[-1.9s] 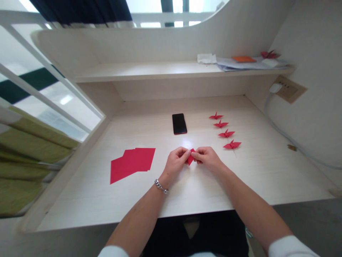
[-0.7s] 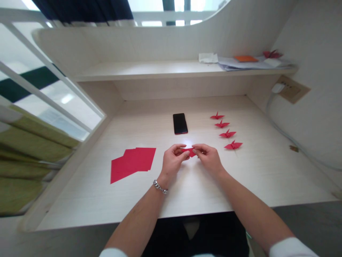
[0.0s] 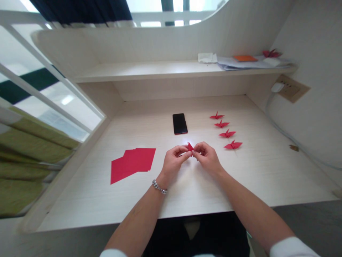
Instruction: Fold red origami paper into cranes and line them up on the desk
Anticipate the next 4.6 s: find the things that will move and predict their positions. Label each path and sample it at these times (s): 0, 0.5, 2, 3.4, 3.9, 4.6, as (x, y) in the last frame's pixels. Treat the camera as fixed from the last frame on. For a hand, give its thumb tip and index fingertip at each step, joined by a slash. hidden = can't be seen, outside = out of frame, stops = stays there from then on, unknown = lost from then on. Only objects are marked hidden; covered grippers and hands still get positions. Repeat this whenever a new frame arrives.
partly folded red origami paper: (190, 148) (191, 150) (191, 158) (189, 159) (189, 150) (191, 151)
right hand: (192, 152)/(193, 151) (192, 153)/(192, 151) (190, 154)/(189, 152) (188, 156)/(189, 158) (189, 155)/(190, 156) (192, 151)/(194, 147)

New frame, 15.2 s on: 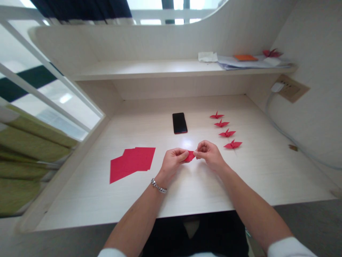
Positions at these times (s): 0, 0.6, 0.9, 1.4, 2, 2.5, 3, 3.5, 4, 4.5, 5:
left hand: (190, 153)/(190, 154) (189, 151)/(188, 153) (190, 152)/(188, 153) (187, 149)/(188, 150) (188, 150)/(189, 153) (186, 150)/(186, 156) (189, 152)/(189, 156) (186, 148)/(187, 144) (190, 153)/(189, 148) (192, 155)/(191, 152) (193, 156)/(191, 154)
right hand: (193, 153)/(199, 150) (193, 152)/(196, 150) (193, 149)/(193, 148) (195, 150)/(196, 151) (195, 150)/(196, 150) (194, 151)/(195, 151) (193, 152)/(194, 152) (194, 151)/(194, 151) (193, 153)/(192, 149) (193, 153)/(192, 152) (192, 156)/(191, 154)

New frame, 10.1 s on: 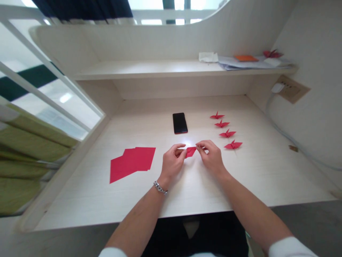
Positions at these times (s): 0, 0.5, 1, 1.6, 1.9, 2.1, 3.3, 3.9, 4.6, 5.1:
left hand: (189, 151)/(186, 146) (191, 154)/(192, 146) (191, 155)/(191, 154) (190, 157)/(191, 156) (192, 157)/(190, 154) (190, 155)/(189, 152) (191, 157)/(188, 153) (188, 154)/(185, 151) stops
right hand: (197, 148)/(195, 147) (192, 149)/(192, 149) (191, 155)/(191, 153) (192, 156)/(191, 154) (192, 156)/(191, 154) (193, 156)/(192, 153) (193, 155)/(191, 155) (194, 155)/(193, 153) (192, 156)/(191, 156) (193, 155)/(193, 157)

